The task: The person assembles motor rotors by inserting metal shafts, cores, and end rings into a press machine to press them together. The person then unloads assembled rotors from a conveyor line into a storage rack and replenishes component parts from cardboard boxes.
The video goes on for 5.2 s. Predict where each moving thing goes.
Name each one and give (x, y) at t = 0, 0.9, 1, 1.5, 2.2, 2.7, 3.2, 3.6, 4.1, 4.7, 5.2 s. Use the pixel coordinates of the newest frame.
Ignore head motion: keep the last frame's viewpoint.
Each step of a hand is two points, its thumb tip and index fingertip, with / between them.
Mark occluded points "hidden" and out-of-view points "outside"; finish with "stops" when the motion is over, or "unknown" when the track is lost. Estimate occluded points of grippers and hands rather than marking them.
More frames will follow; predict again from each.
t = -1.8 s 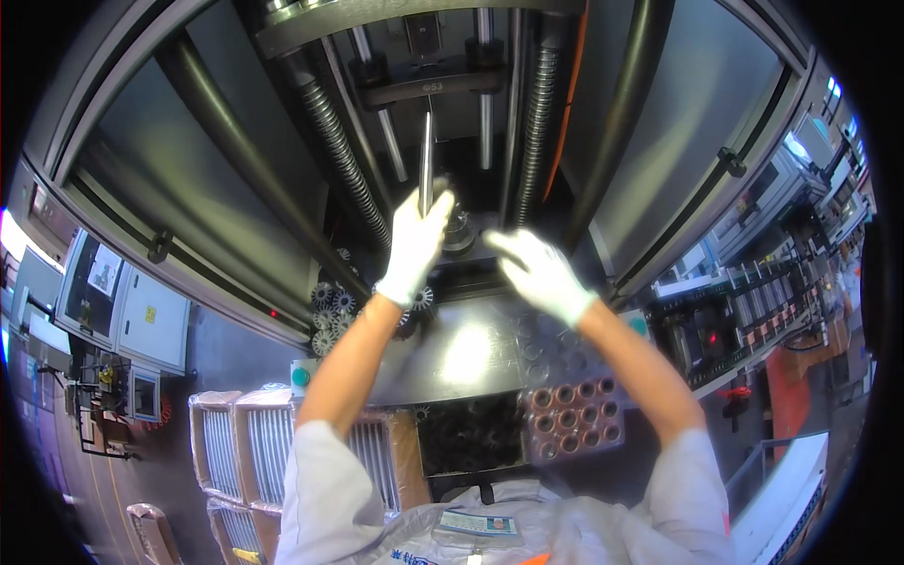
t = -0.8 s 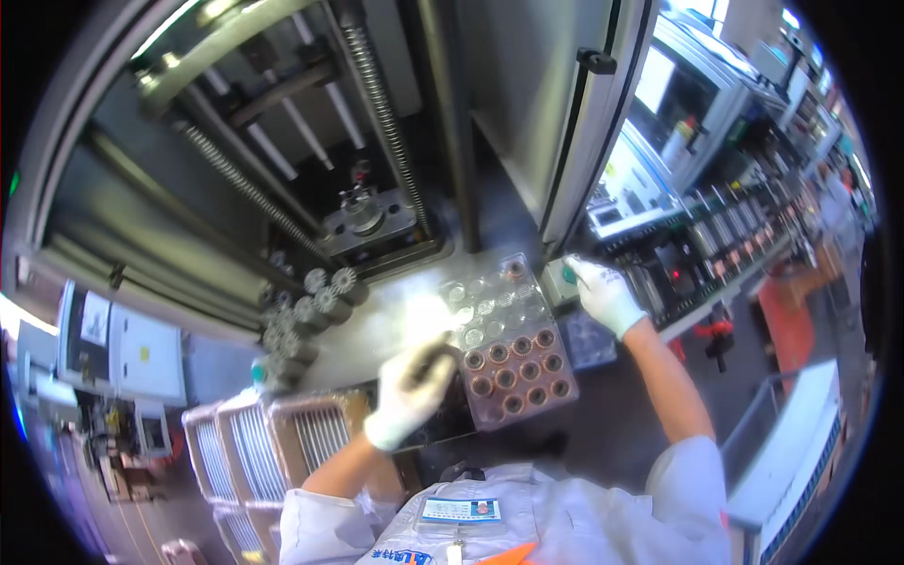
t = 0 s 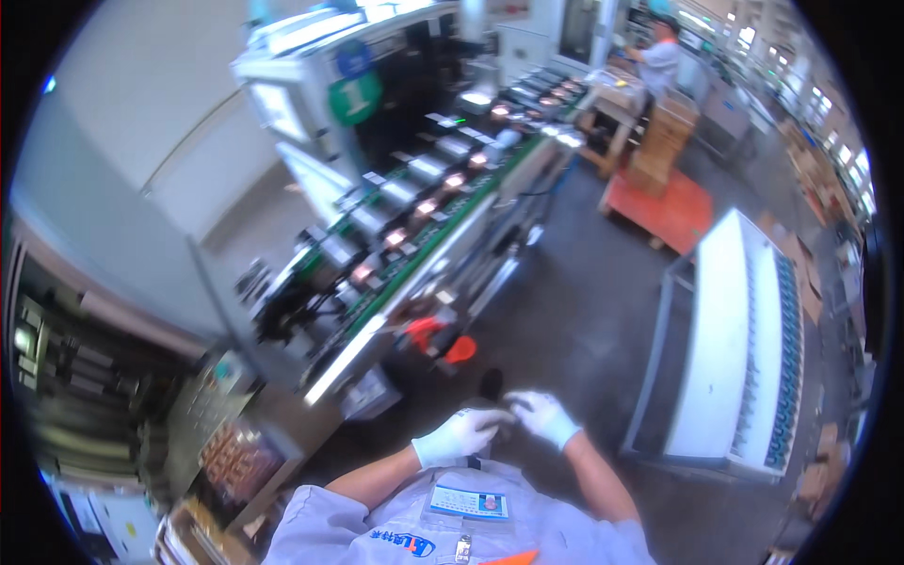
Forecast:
rotor with teal end ring: hidden (533, 95) (533, 95) (533, 95) (542, 84) (559, 74) (647, 95) (709, 134) (772, 219) (781, 280) (776, 309)
rotor with teal end ring: hidden (541, 89) (541, 89) (541, 89) (541, 89) (546, 81) (627, 102) (689, 142) (754, 230) (766, 299) (765, 326)
rotor with teal end ring: hidden (552, 82) (552, 82) (552, 82) (552, 82) (547, 72) (615, 90) (675, 128) (753, 219) (772, 307) (767, 337)
rotor with teal end ring: hidden (561, 77) (561, 77) (561, 77) (559, 73) (561, 67) (619, 76) (670, 104) (757, 197) (779, 304) (774, 339)
left hand: (490, 432)/(513, 421) (598, 126)/(577, 128) (573, 100)/(549, 106) (523, 94)/(498, 114) (541, 79)/(534, 90) (569, 72)/(553, 79) (654, 93)/(636, 96) (712, 130)/(696, 138) (770, 210)/(758, 226) (779, 273)/(771, 298) (774, 307)/(768, 324)
right hand: (515, 408)/(509, 398) (641, 209)/(635, 210) (638, 177)/(630, 179) (576, 71)/(569, 72) (552, 71)/(549, 78) (567, 65)/(552, 76) (631, 73)/(613, 90) (666, 95)/(668, 121) (752, 186)/(748, 216) (779, 304)/(771, 313) (775, 339)/(769, 340)

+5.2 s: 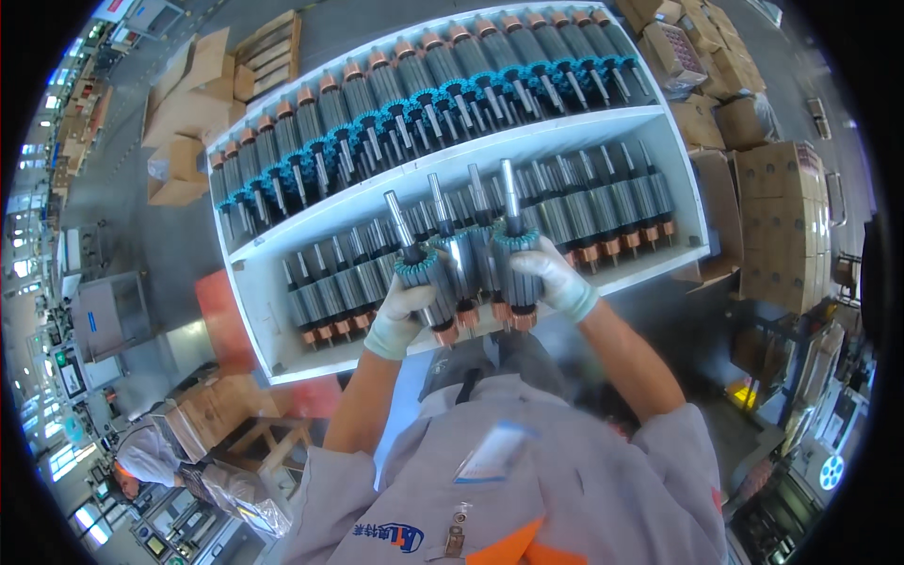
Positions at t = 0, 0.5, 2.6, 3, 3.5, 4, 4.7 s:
rotor with teal end ring: (425, 284) (441, 269) hidden hidden hidden hidden hidden
rotor with teal end ring: (458, 264) (438, 249) hidden hidden hidden hidden hidden
rotor with teal end ring: (518, 268) (487, 258) hidden hidden hidden hidden hidden
clear plastic tray: hidden hidden (741, 499) (741, 499) (741, 499) (738, 493) (721, 456)
copper commutator ring: hidden hidden hidden (754, 517) (730, 513) (740, 517) (770, 505)
left hand: (429, 295)/(442, 255) (453, 267)/(463, 255) (772, 366)/(772, 361) (780, 472)/(777, 475) (726, 503)/(722, 507) (736, 514)/(734, 514) (772, 497)/(768, 495)
right hand: (512, 260)/(487, 243) (473, 260)/(474, 247) (739, 403)/(738, 399) (755, 445)/(752, 444) (738, 503)/(732, 507) (722, 508)/(714, 513) (718, 429)/(712, 427)

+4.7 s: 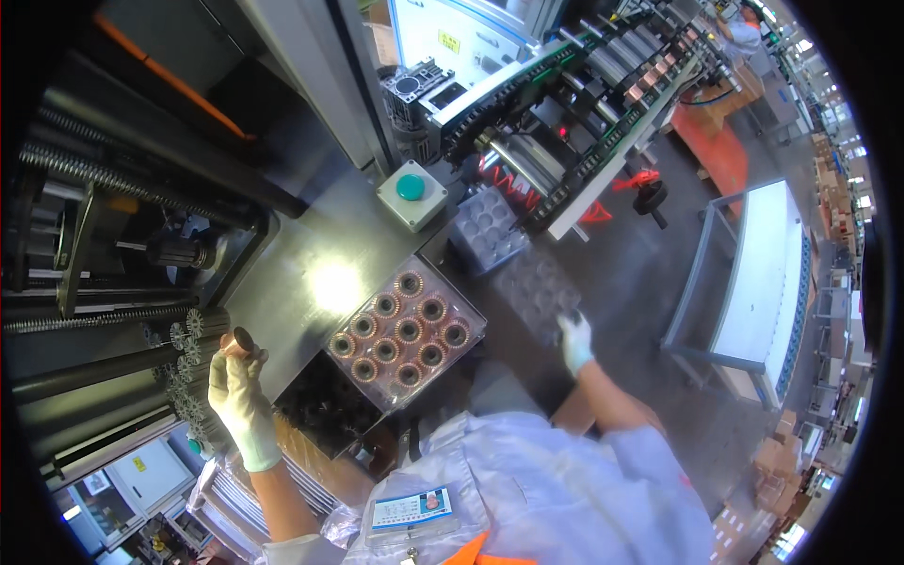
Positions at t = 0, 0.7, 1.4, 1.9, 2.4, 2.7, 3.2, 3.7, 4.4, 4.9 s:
clear plastic tray: (538, 292) (485, 226) (485, 226) (485, 226) (485, 226) (485, 226) (485, 226) hidden hidden hidden
copper commutator ring: (239, 343) (266, 391) (250, 458) (194, 329) hidden hidden hidden (192, 259) hidden hidden
rotor with black end ring: (177, 251) (177, 239) (177, 229) (219, 276) (571, 95) (598, 78) hidden hidden hidden hidden
slotted steel rotor core: hidden hidden hidden hidden hidden hidden hidden (212, 423) (220, 402) (221, 417)
left hand: (228, 358)/(239, 347) (268, 401)/(272, 396) (264, 456)/(265, 442) (208, 326)/(200, 323) (202, 249)/(195, 243) (217, 254)/(195, 242) (218, 255)/(212, 242) (206, 443)/(194, 433) (228, 414)/(211, 408) (234, 429)/(218, 425)
right hand: (560, 316)/(563, 309) (520, 266)/(539, 257) (186, 257)/(183, 201) (221, 301)/(226, 260) (559, 114)/(582, 83) (578, 95)/(593, 71) (563, 81)/(571, 49) (315, 371)/(308, 367) (321, 389)/(311, 372) (251, 340)/(239, 330)

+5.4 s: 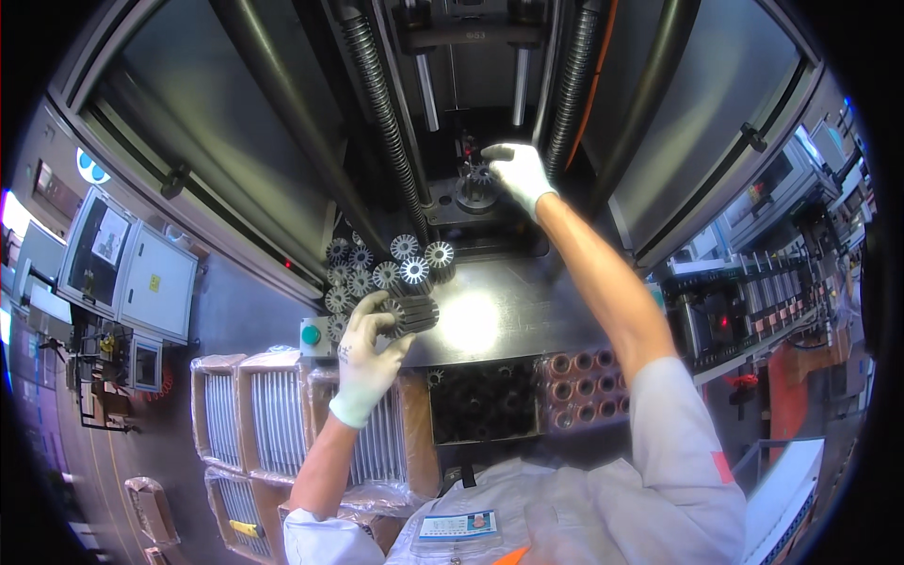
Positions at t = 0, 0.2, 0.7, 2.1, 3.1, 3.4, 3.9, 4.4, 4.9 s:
slotted steel rotor core: (410, 314) (411, 299) (435, 210) (474, 184) stops
black slotted end ring: hidden hidden hidden hidden (493, 347) (505, 325) (504, 298) (483, 172) (473, 167)
steel shaft: hidden hidden hidden hidden hidden hidden (371, 431) (346, 405) (409, 392)
left hand: (411, 337)/(393, 322) (413, 325)/(394, 311) (435, 225)/(417, 211) (369, 398)/(362, 389) (400, 397)/(391, 390) (411, 434)/(392, 393) (391, 434)/(380, 423) (358, 415)/(350, 395) (395, 391)/(427, 345)
right hand: (493, 165)/(483, 154) (488, 164)/(477, 150) (484, 167)/(471, 157) (485, 387)/(483, 386) (500, 340)/(484, 335) (514, 317)/(503, 305) (515, 290)/(504, 277) (494, 170)/(487, 157) (491, 164)/(477, 149)

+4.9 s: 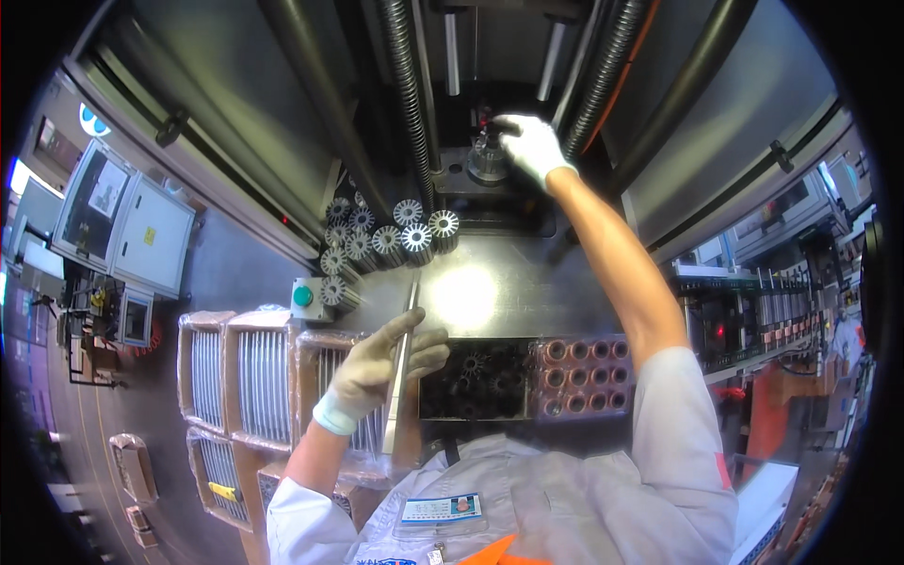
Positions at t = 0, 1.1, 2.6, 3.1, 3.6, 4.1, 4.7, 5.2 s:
steel shaft: (401, 364) (478, 119) hidden hidden hidden hidden hidden hidden
tray full of copper rings: (582, 377) (582, 377) (582, 377) (585, 360) (575, 299) (581, 295) (581, 295) hidden
left hand: (387, 363)/(424, 316) (491, 164)/(488, 179) (534, 403)/(515, 379) (536, 384)/(532, 369) (528, 307)/(525, 298) (537, 340)/(523, 321) outside outside/(363, 558)
right hand: (508, 136)/(495, 119) (526, 234)/(535, 188) (644, 334)/(647, 319) (622, 356)/(618, 341) (616, 306)/(613, 291) (617, 318)/(619, 297) (462, 521)/(454, 517) (404, 526)/(407, 517)

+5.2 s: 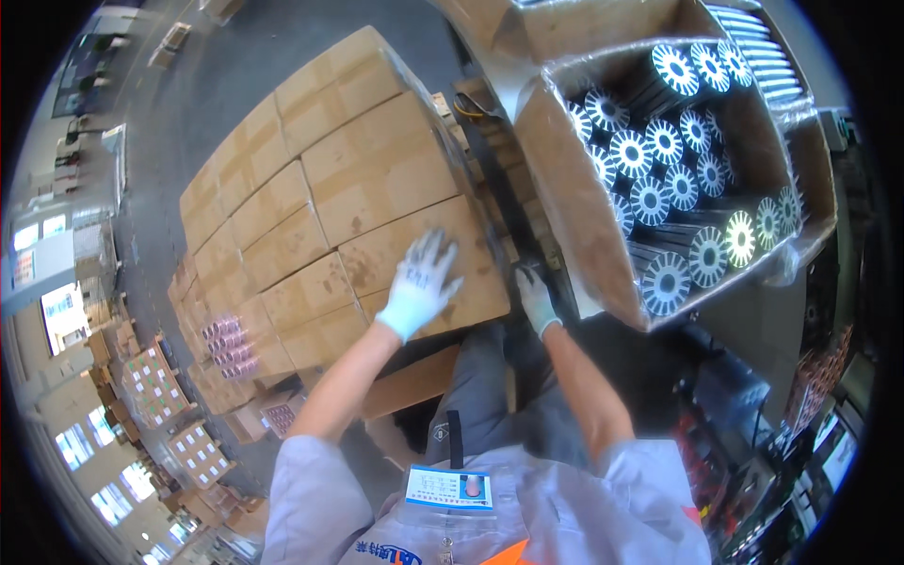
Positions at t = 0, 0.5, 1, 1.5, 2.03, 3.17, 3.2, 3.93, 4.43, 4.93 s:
sealed cardboard box: (421, 275) (428, 276) (434, 285) (443, 303) (475, 332) (467, 368) (453, 367) (292, 297) hidden hidden
left hand: (457, 281)/(450, 246) (474, 227)/(455, 191) (506, 253)/(491, 220) (376, 268)/(364, 255) (409, 284)/(417, 290) (388, 303)/(413, 305) (372, 305)/(401, 307) (223, 323)/(211, 316) (790, 407)/(805, 400) (800, 374)/(805, 371)
right hand: (517, 272)/(519, 267) (496, 259)/(500, 259) (511, 278)/(512, 282) (526, 293)/(509, 297) (534, 345)/(512, 343) (533, 343)/(506, 346) (527, 338)/(500, 341) (342, 299)/(349, 275) (757, 431)/(759, 415) (784, 390)/(778, 382)

